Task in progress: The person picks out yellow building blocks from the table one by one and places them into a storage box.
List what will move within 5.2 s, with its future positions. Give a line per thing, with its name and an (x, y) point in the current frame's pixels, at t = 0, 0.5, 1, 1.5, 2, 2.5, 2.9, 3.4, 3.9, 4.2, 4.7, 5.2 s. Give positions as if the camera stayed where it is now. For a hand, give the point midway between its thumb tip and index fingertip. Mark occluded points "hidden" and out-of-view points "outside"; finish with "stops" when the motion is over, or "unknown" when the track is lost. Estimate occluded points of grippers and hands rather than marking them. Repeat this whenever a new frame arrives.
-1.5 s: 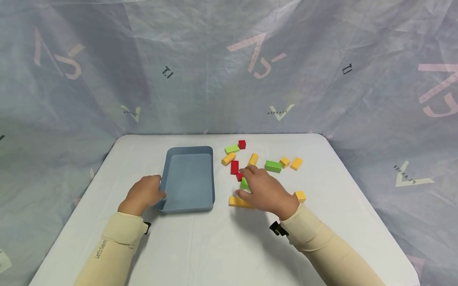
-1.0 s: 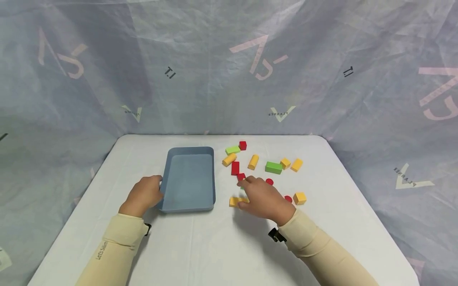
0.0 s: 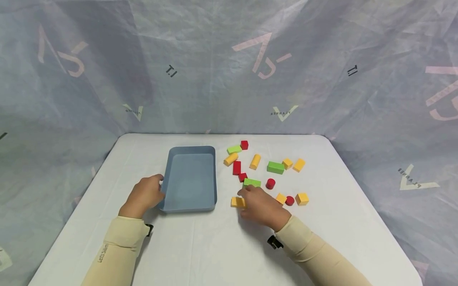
long flat yellow block: (240, 203) (240, 203) (241, 203) (240, 202) (236, 201) (232, 197) (229, 193) (227, 189) (222, 187) (217, 186) (212, 185) (207, 182)
right hand: (241, 204) (241, 207) (241, 206) (240, 206) (236, 204) (232, 200) (230, 195) (227, 191) (222, 189) (218, 188) (212, 187) (208, 184)

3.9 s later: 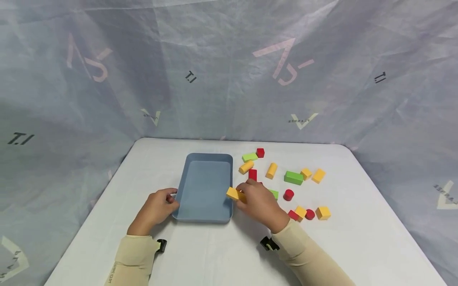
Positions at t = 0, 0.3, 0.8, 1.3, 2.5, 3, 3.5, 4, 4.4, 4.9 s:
long flat yellow block: (238, 196) (233, 194) (228, 193) (223, 190) (217, 192) (217, 191) (218, 192) (218, 193) (216, 195) (214, 200)
left hand: (177, 197) (176, 197) (178, 199) (178, 198) (180, 187) (183, 185) (180, 188) (180, 194) stops
right hand: (238, 197) (234, 196) (228, 195) (223, 191) (218, 193) (218, 193) (218, 194) (218, 194) (216, 197) (213, 201)

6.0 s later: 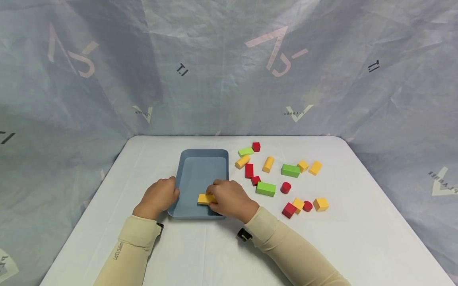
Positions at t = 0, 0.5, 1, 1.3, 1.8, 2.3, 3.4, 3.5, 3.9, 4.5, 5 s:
right hand: (209, 200) (209, 200) (209, 201) (210, 201) (210, 200) (218, 189) (248, 167) (251, 166) (257, 164) (261, 160) (263, 168)

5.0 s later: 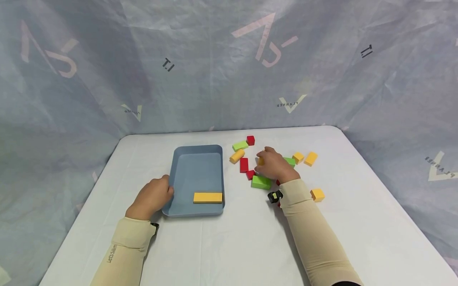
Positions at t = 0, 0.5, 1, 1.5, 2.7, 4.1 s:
yellow cylinder block: (261, 160) (264, 160) (267, 159) (268, 159) (268, 153) (234, 146)
right hand: (257, 162) (260, 164) (260, 164) (262, 164) (266, 156) (232, 149)

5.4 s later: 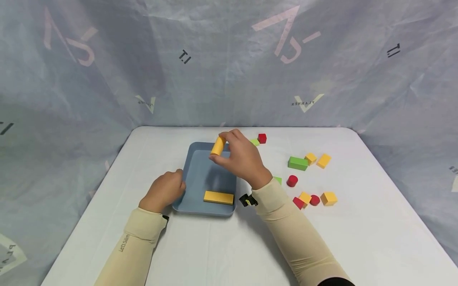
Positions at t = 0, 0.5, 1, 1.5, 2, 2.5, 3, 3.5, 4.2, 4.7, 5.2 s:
yellow cylinder block: (218, 146) (217, 148) (210, 151) (206, 154) (208, 161) (209, 168) (210, 172) (210, 173) (210, 173) (210, 172) (193, 169)
right hand: (216, 149) (214, 151) (207, 153) (203, 154) (205, 162) (207, 172) (210, 176) (209, 176) (209, 175) (208, 173) (208, 164)

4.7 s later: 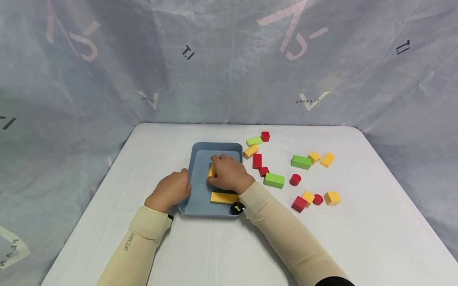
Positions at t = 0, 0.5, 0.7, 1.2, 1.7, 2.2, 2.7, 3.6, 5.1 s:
yellow cylinder block: (213, 170) (196, 167) stops
right hand: (210, 171) (211, 162) (211, 159) (220, 151) (230, 148) (235, 148) (241, 147) (245, 148) (246, 151)

